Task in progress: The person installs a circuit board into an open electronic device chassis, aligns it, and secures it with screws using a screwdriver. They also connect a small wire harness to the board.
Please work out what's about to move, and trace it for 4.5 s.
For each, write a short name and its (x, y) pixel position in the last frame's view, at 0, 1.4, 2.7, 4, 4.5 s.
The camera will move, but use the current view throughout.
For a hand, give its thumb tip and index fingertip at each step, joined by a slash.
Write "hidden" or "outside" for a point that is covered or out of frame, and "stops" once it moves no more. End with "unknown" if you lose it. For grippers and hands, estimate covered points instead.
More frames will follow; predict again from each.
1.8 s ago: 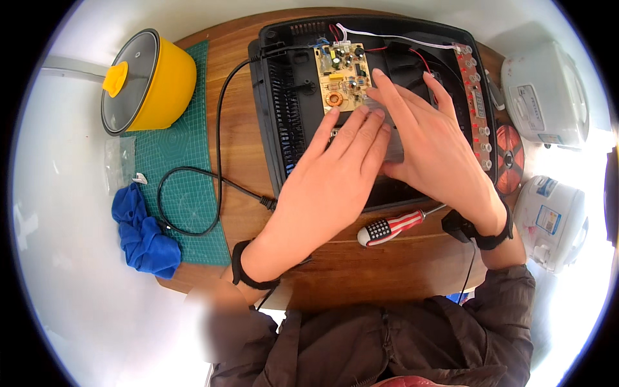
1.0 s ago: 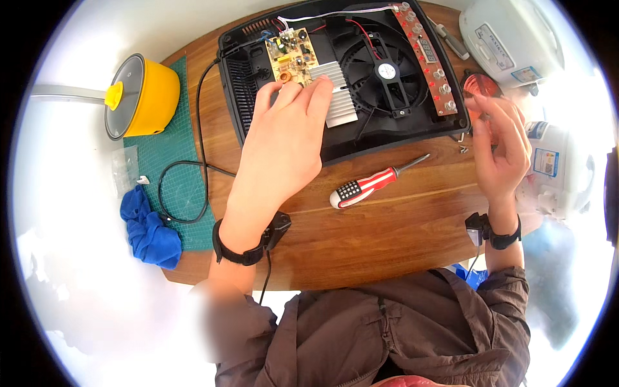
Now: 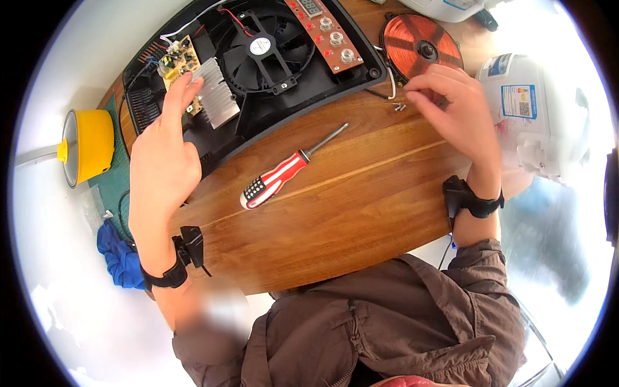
small metal screw: hidden hidden hidden (202, 43) (178, 115)
left hand: (176, 145)/(190, 76) (172, 154)/(192, 78) (183, 144)/(200, 83) (227, 137)/(208, 90) (243, 139)/(220, 99)
right hand: (414, 94)/(415, 90) (397, 56)/(394, 47) (363, 34)/(352, 22) (205, 36)/(199, 33) (181, 104)/(178, 103)

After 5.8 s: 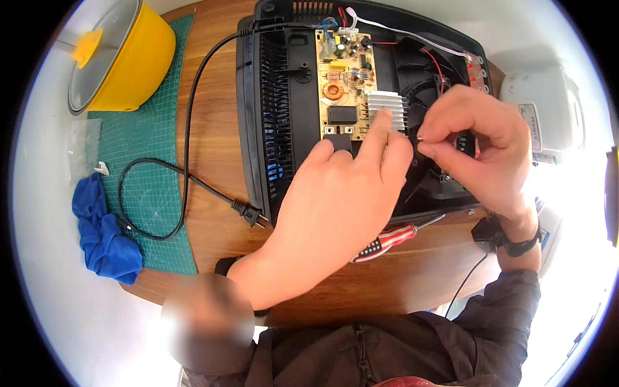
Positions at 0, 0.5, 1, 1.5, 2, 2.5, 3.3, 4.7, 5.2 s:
stars-and-stripes screwdriver: (395, 238) (395, 238) (395, 238) (395, 238) (395, 238) (374, 241) (542, 119) (499, 111) (493, 116)
small metal screw: (420, 140) (446, 196) (443, 217) (452, 222) (449, 263) (431, 224) (353, 103) (335, 87) (326, 90)
left hand: (381, 179)/(380, 146) (382, 171)/(387, 142) (425, 212)/(438, 192) (450, 229)/(449, 212) (446, 273)/(439, 265) (411, 201)/(418, 196) (328, 81)/(366, 93) (305, 71)/(349, 77) (299, 77)/(335, 74)
right hand: (433, 150)/(435, 142) (446, 199)/(455, 195) (440, 219)/(454, 219) (442, 222)/(458, 223) (424, 279)/(459, 256) (378, 267)/(378, 255) unknown

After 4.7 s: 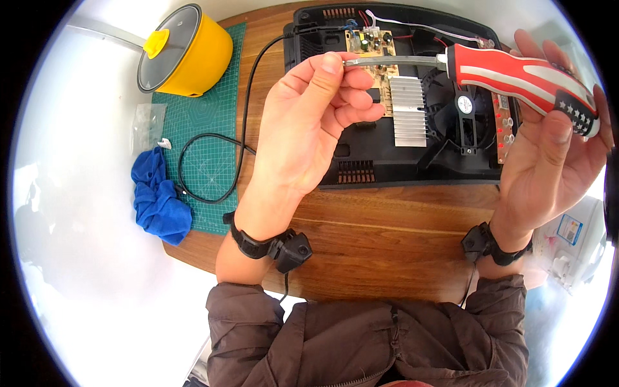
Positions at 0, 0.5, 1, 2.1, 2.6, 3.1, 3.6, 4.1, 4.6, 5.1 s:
stars-and-stripes screwdriver: (493, 74) (490, 79) (485, 77) (419, 38) (408, 51) (403, 66) (398, 67) (380, 47) (373, 37) (360, 39)
small metal screw: (344, 64) (333, 63) (341, 74) hidden (373, 108) (363, 100) (347, 81) (339, 70) (340, 71) hidden
left hand: (322, 55)/(355, 57) (312, 54)/(341, 54) (343, 75)/(341, 69) (367, 96)/(368, 89) (370, 106)/(372, 101) (357, 109)/(367, 103) (350, 127)/(364, 82) (356, 138)/(363, 94) (357, 135)/(359, 99) (361, 132)/(362, 93)
right hand: (556, 124)/(581, 86) (542, 138)/(587, 105) (570, 117)/(554, 66) (430, 76)/outside (401, 96)/outside (391, 122)/(418, 3) (390, 128)/(412, 9) (402, 113)/outside (418, 70)/outside (392, 67)/outside

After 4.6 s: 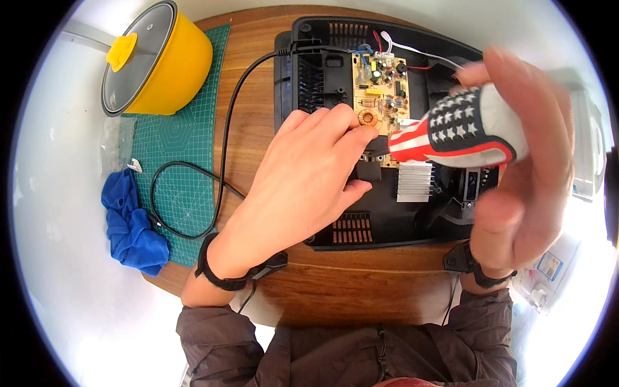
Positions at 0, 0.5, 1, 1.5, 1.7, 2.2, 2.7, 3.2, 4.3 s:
stars-and-stripes screwdriver: (441, 133) (433, 143) (432, 127) (430, 149) (419, 154) (425, 134) (423, 151) (428, 161) (436, 138)
right hand: (489, 216)/(500, 47) (471, 232)/(486, 45) (487, 190)/(487, 19) (462, 220)/(503, 28) (460, 253)/(492, 43) (466, 234)/(486, 41) (471, 240)/(486, 61) (433, 262)/(492, 66) (452, 186)/(502, 49)

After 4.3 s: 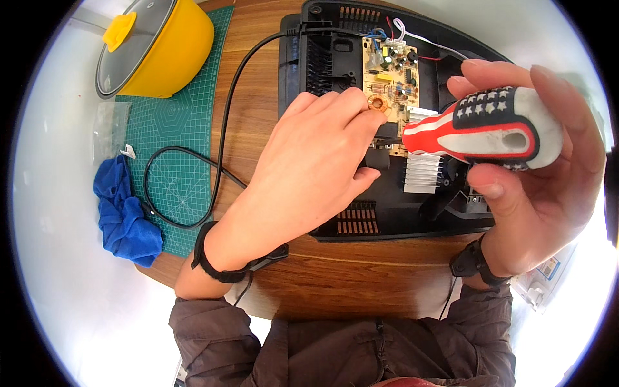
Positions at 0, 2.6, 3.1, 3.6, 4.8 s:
stars-and-stripes screwdriver: (462, 130) (604, 239) (605, 228) hidden (604, 157)
small metal screw: hidden hidden hidden (566, 153) (557, 144)
left hand: (366, 170)/(380, 123) (491, 156)/(497, 151) (494, 147)/(494, 146) (555, 175)/(551, 164) (544, 148)/(555, 131)

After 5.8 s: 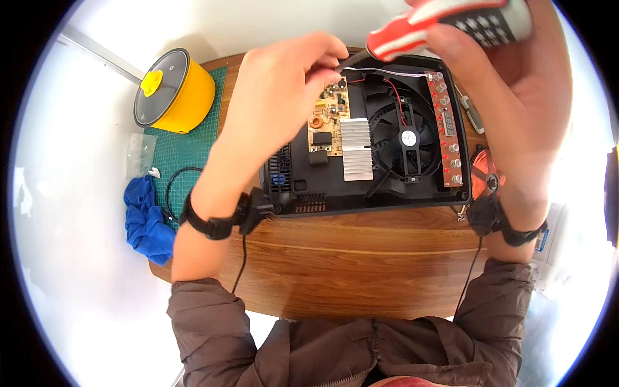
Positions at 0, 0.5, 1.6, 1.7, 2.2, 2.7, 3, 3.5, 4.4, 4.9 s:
stars-and-stripes screwdriver: (426, 27) (355, 17) (368, 27) (368, 31) (365, 36) (361, 43) (365, 39) (385, 23) (405, 107) (409, 149)
small metal screw: (337, 70) (350, 62) hidden hidden hidden hidden hidden (341, 65) hidden hidden
left hand: (333, 73)/(337, 52) (346, 62)/(349, 54) (344, 76)/(339, 69) (343, 76)/(339, 69) (342, 71)/(341, 69) (342, 72)/(355, 68) (345, 72)/(352, 70) (337, 65)/(348, 55) (285, 78)/(295, 85) (309, 43)/(293, 60)
right hand: (436, 32)/outside (362, 5)/outside (366, 38)/outside (365, 39)/outside (365, 50)/(361, 6) (359, 56)/(351, 18) (361, 58)/(361, 15) (397, 37)/(412, 2) (371, 156)/(364, 130) (363, 181)/(364, 174)

